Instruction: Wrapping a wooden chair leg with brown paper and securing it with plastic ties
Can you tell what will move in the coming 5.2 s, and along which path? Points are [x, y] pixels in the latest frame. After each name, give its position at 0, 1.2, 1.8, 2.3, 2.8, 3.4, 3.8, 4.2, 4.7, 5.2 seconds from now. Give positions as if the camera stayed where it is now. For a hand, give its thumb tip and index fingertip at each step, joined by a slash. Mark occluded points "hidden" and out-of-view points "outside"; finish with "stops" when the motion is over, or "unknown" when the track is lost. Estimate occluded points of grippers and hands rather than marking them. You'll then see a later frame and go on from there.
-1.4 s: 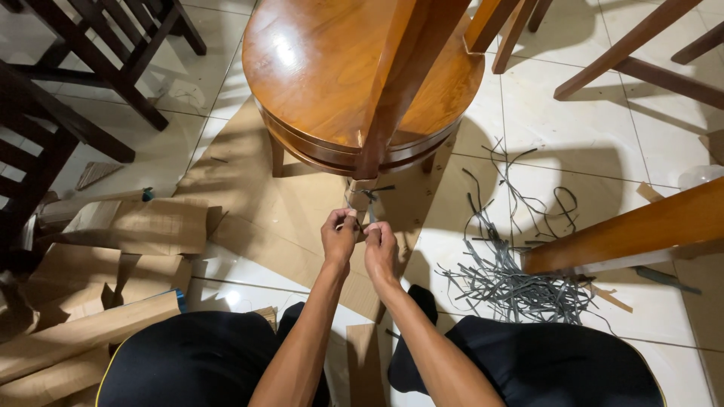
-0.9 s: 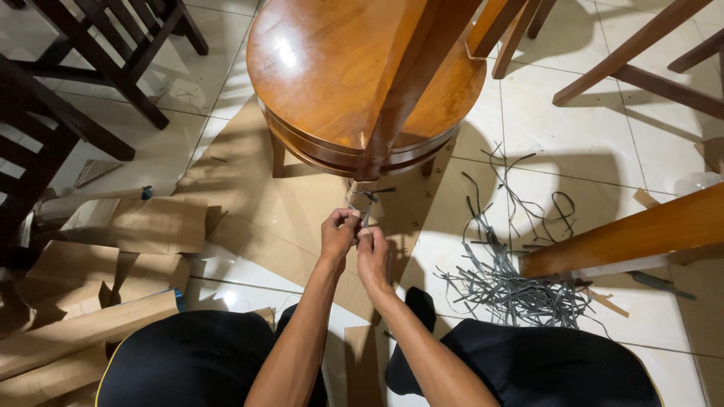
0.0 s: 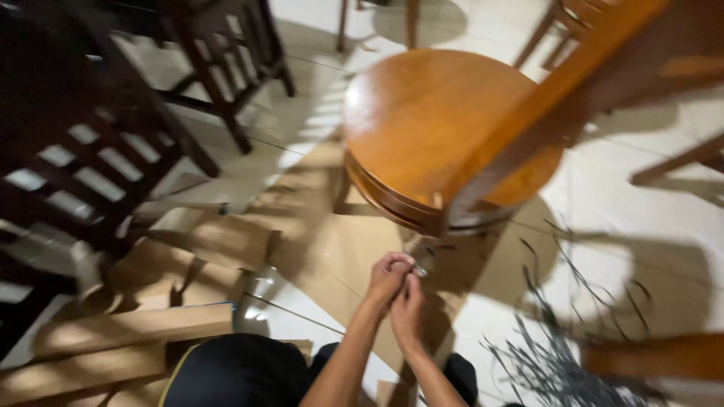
gray plastic tie: [415, 266] [405, 265] [408, 264] [413, 260] [422, 252] [419, 255] [415, 268] [416, 270] [415, 274] [421, 270]
left hand: [408, 264]/[409, 260] [398, 275]/[399, 276] [413, 283]/[409, 291] [406, 286]/[408, 288] [376, 300]/[378, 304] [373, 303]/[375, 307] [400, 278]/[401, 275] [409, 265]/[407, 264] [412, 262]/[411, 263] [418, 261]/[417, 262]
right hand: [402, 287]/[400, 276] [405, 274]/[403, 267] [413, 273]/[409, 272] [420, 270]/[415, 271] [426, 265]/[415, 270] [422, 267]/[412, 273] [419, 279]/[416, 279] [421, 283]/[415, 287] [410, 288]/[403, 301] [423, 289]/[418, 285]

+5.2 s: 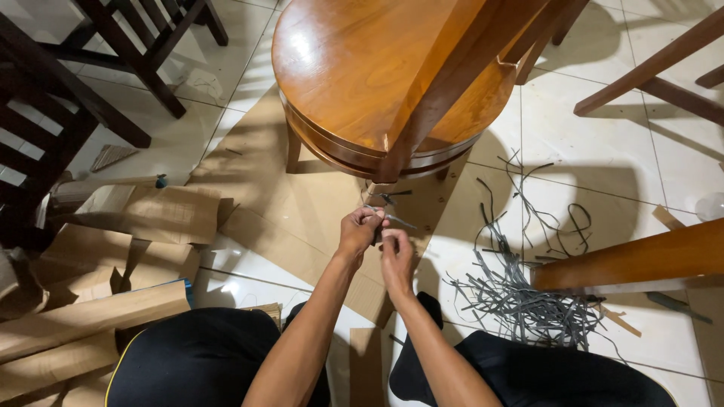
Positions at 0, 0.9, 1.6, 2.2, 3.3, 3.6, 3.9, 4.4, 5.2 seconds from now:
gray plastic tie: [385, 220] [373, 209] [372, 209] [374, 208] [376, 212] [381, 213] [380, 211] [384, 209] [385, 205]
right hand: [388, 238]/[383, 236] [382, 210]/[382, 210] [384, 213]/[379, 209] [382, 217]/[378, 210] [391, 213]/[386, 218] [402, 205]/[397, 209] [405, 213]/[401, 220] [398, 202]/[393, 203] [397, 210]/[396, 208]

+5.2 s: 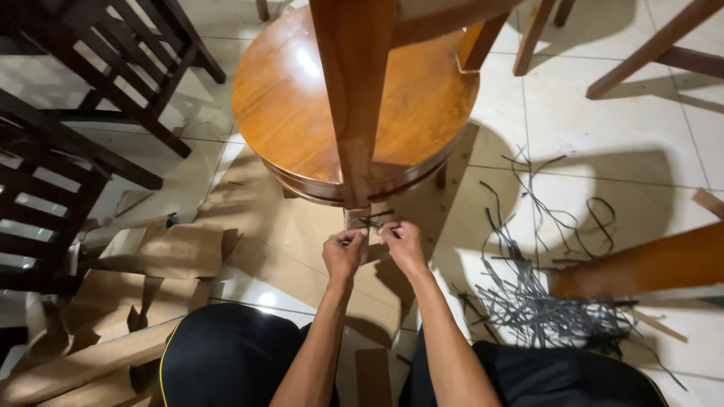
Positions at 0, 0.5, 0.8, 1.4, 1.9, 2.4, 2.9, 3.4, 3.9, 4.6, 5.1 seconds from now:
gray plastic tie: [370, 226] [358, 236] [360, 239] [360, 238] [366, 239] [364, 236] [358, 237] [354, 233] [357, 232] [358, 234] [364, 234]
right hand: [383, 231]/[382, 229] [375, 240]/[375, 240] [382, 243]/[379, 241] [373, 241]/[373, 238] [372, 236]/[374, 234] [376, 237]/[378, 229] [371, 242]/[366, 236] [366, 244]/[363, 232] [371, 234]/[367, 236] [379, 237]/[372, 237] [393, 232]/[388, 236]

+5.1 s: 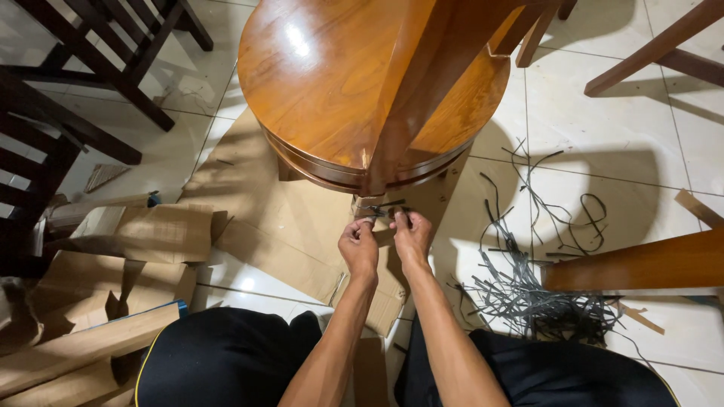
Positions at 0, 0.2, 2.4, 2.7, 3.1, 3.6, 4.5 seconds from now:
left hand: [368, 221]/[370, 218] [371, 222]/[369, 219] outside [431, 369]/[443, 356] [415, 347]/[420, 341] [422, 348]/[428, 344] [421, 351]/[427, 347]
right hand: [401, 214]/[395, 218] [404, 212]/[399, 215] [393, 291]/[386, 292] [441, 293]/[440, 286] [492, 314]/[490, 305] [487, 302]/[486, 296] [482, 306]/[493, 294]

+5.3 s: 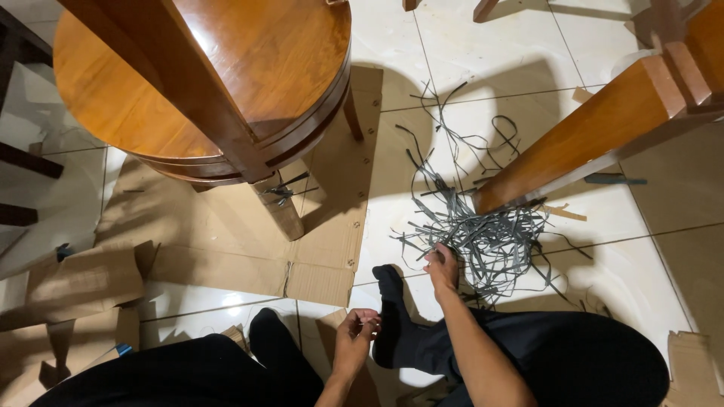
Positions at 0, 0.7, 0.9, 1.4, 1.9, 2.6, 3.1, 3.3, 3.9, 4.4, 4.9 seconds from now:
gray plastic tie: [430, 252] [382, 247] [368, 232] [368, 253] [364, 257] [306, 215] [291, 221] [284, 217] [292, 218] [287, 233] [286, 239]
left hand: [372, 323]/[377, 316] [347, 257]/[354, 253] [368, 252]/[370, 246] [364, 283]/[368, 290] [348, 302]/[350, 285] [290, 217]/[279, 201] [285, 221]/[256, 190] [291, 224]/[279, 205] [272, 229]/[277, 229] [290, 234]/[294, 231] [287, 227]/[290, 228]
right hand: [432, 253]/[436, 243] [366, 269]/[367, 269] [340, 300]/[342, 281] [380, 249]/[372, 245] [374, 230]/[370, 225] [313, 216]/[318, 221] [302, 219]/[316, 222] [297, 223]/[310, 218] [316, 225]/[309, 223] [286, 250]/[279, 251] [286, 252]/[288, 252]

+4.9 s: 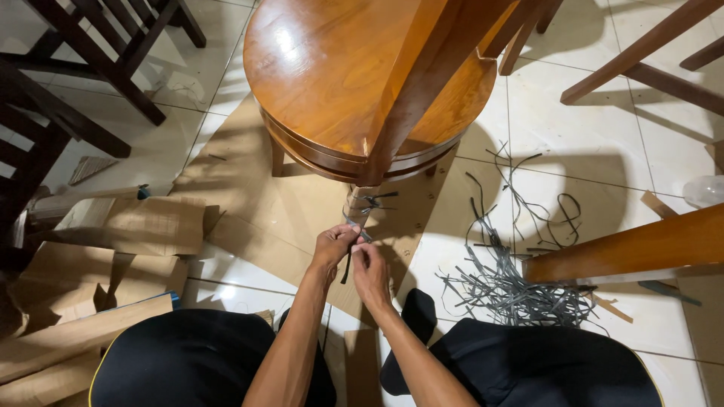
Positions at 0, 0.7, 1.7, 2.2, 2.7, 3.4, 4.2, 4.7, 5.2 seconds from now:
gray plastic tie: [354, 239] [358, 237] [364, 231] [367, 235] [362, 230] [367, 232] [370, 227] stops
left hand: [357, 228]/[357, 230] [362, 233]/[361, 234] [372, 239]/[371, 229] [366, 235]/[365, 241] [362, 238]/[364, 246] [365, 242]/[362, 250] [360, 240]/[357, 241] [367, 229]/[368, 230] [364, 229]/[364, 227]
right hand: [355, 251]/[354, 251] [367, 245]/[363, 251] [384, 242]/[380, 248] [387, 232]/[376, 238] [367, 231]/[362, 240] [386, 227]/[377, 234] [392, 230]/[388, 230] [380, 227]/[384, 227] [376, 226]/[373, 231]

